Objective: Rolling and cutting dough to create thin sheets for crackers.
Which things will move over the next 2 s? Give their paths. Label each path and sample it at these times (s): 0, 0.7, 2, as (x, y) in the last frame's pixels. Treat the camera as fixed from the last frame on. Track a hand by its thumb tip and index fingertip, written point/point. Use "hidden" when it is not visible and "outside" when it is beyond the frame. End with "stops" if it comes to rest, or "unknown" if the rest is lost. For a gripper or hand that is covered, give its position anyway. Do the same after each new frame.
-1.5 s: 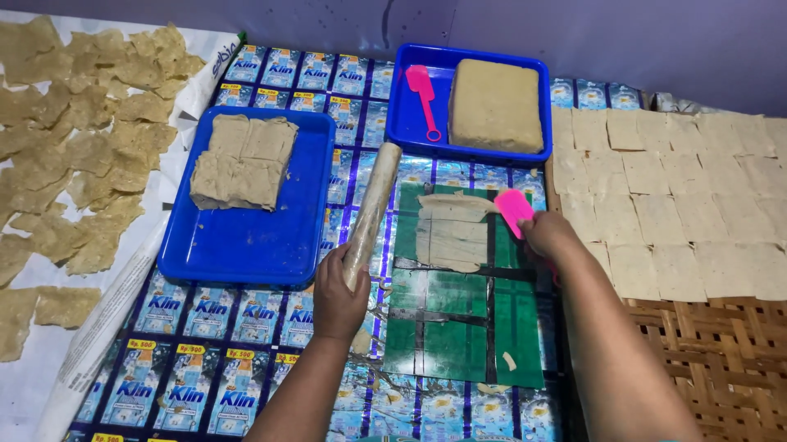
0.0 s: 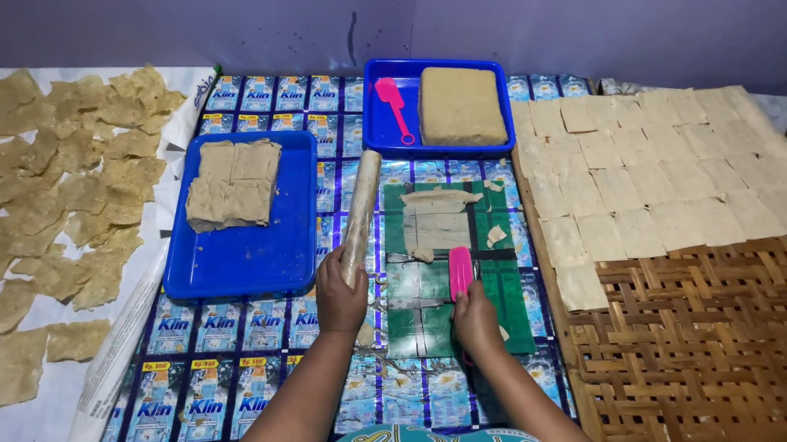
plastic-wrapped rolling pin: (360, 219) (376, 210) (376, 210)
pink plastic dough scraper: (461, 276) (500, 241) (472, 261)
thin square dough sheet: (438, 230) (438, 230) (414, 237)
left hand: (359, 267)/(343, 246) (383, 277)/(379, 255) (392, 214)/(404, 230)
right hand: (461, 295)/(463, 296) (503, 261)/(496, 269) (478, 289)/(490, 286)

